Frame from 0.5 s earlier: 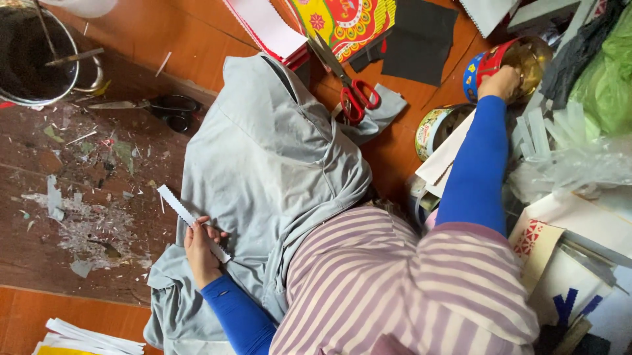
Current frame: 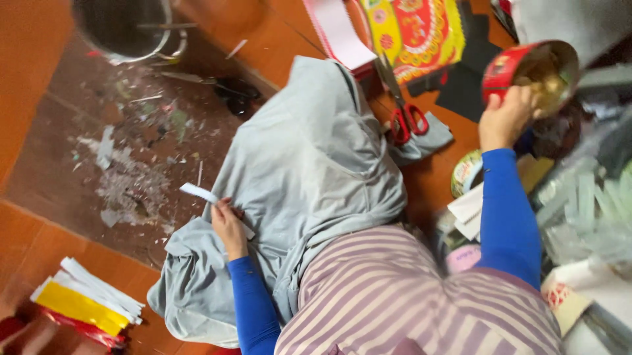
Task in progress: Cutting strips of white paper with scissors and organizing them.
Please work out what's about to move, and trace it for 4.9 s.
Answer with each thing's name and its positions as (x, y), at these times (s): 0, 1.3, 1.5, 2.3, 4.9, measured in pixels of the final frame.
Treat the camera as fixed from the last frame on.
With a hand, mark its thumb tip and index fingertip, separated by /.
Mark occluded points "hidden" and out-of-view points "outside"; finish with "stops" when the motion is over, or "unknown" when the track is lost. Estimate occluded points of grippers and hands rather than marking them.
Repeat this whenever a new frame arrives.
white serrated paper strip: (215, 202) (215, 176) (214, 176) (217, 174) hidden
round red tin: (530, 76) outside stops
bunch of gold paper pieces: (542, 81) outside outside (213, 46) (226, 8)
left hand: (219, 201)/(230, 202) (233, 190)/(239, 194) (232, 190)/(238, 194) (233, 185)/(235, 182) unknown
right hand: (494, 98)/(504, 96) outside outside (225, 94)/(221, 87) (240, 38)/(234, 23)

